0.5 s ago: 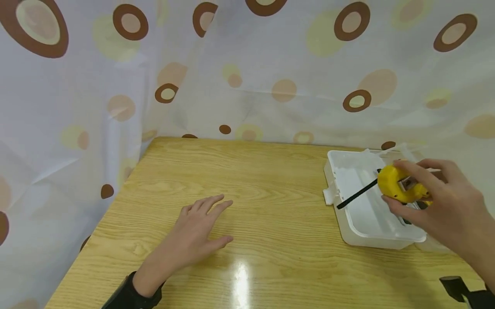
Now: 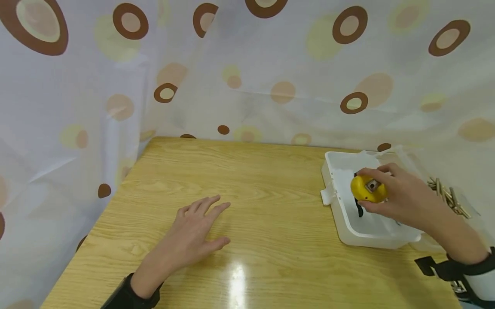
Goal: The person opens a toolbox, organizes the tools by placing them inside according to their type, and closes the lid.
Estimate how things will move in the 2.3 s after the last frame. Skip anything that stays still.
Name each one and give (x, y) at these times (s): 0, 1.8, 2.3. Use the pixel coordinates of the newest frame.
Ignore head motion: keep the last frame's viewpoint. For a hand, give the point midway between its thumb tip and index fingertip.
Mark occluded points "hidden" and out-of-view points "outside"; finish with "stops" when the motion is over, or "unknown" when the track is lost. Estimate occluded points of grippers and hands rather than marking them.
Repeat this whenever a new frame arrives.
yellow tape measure: (368, 189) (355, 210) (355, 210)
right hand: (360, 190) (331, 224) unknown

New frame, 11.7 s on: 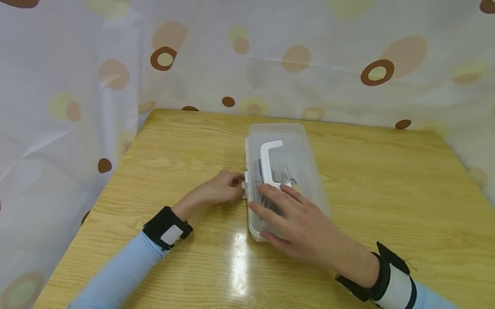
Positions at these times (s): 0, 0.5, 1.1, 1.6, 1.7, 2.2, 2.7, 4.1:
left hand: (250, 182) (241, 177) (250, 166) (253, 167) (253, 167) (254, 171) (253, 174) unknown
right hand: (262, 218) (283, 205) (288, 208) stops

